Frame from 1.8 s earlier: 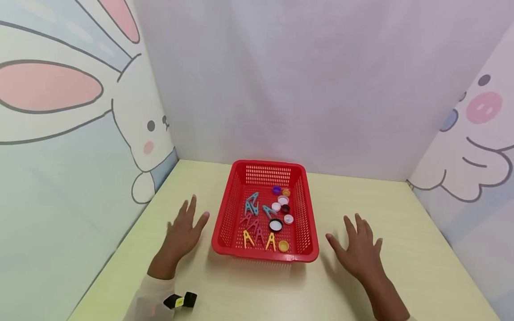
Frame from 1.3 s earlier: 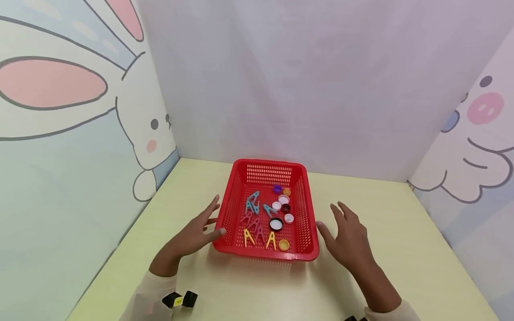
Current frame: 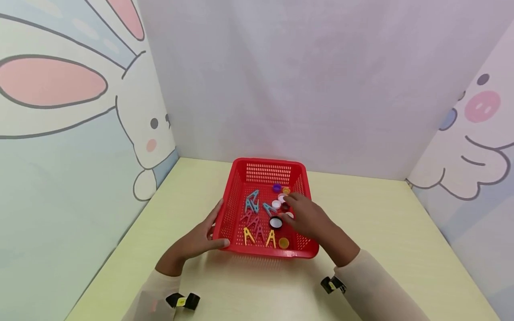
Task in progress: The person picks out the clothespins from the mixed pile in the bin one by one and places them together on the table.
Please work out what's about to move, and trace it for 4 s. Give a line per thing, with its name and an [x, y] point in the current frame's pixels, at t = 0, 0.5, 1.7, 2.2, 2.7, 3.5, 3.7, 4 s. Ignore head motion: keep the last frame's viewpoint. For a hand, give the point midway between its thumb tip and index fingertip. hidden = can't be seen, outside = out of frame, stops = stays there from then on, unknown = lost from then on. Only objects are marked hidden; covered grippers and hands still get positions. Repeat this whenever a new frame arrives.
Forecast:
light blue clothespin: [268, 209] [268, 209] [268, 209] [268, 208] [271, 207] [271, 205] [269, 200] [268, 193]
right hand: [282, 213] [278, 218] [276, 228] [273, 226] [271, 213] [273, 211] [273, 207] [270, 204]

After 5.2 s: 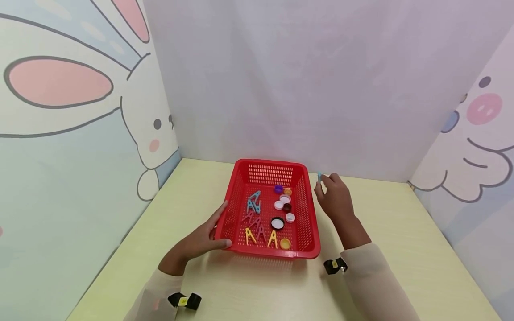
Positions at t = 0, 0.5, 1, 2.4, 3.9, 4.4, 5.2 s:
light blue clothespin: [320, 177] [323, 190] hidden [317, 205] stops
right hand: [321, 181] [323, 197] [321, 209] [319, 208] [317, 199] [302, 194] [275, 182]

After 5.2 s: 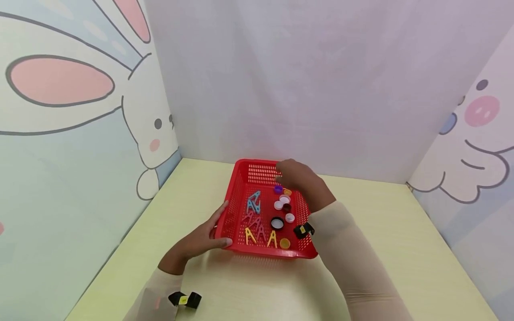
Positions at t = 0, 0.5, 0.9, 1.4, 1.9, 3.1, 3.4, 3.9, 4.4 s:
light blue clothespin: [256, 208] [256, 208] [256, 208] [256, 208] [256, 208] [258, 193] [261, 190] [264, 177] [274, 172]
right hand: [275, 182] [266, 195] [261, 204] [261, 212] [259, 215] [257, 202] [259, 200] [263, 185] [273, 180]

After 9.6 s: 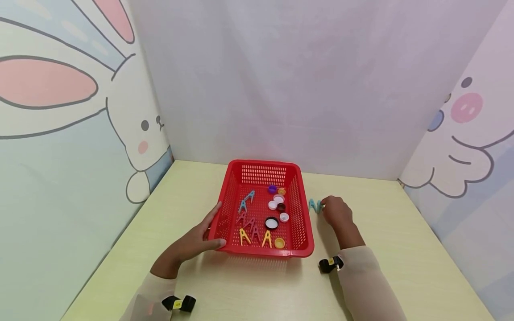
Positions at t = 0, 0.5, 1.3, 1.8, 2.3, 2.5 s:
right hand: [326, 209] [330, 205] [329, 193] [324, 166] [299, 153] [286, 154]

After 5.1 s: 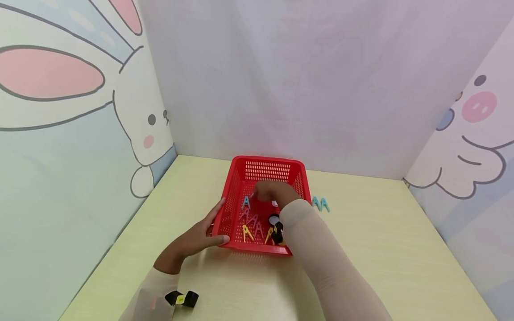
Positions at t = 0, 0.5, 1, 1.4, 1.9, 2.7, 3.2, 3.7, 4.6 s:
light blue clothespin: [252, 195] hidden hidden hidden hidden [257, 171] [264, 165] [288, 163] [320, 173]
right hand: [255, 203] [256, 197] [257, 190] [257, 189] [259, 188] [259, 181] [266, 172] [287, 168] [321, 179]

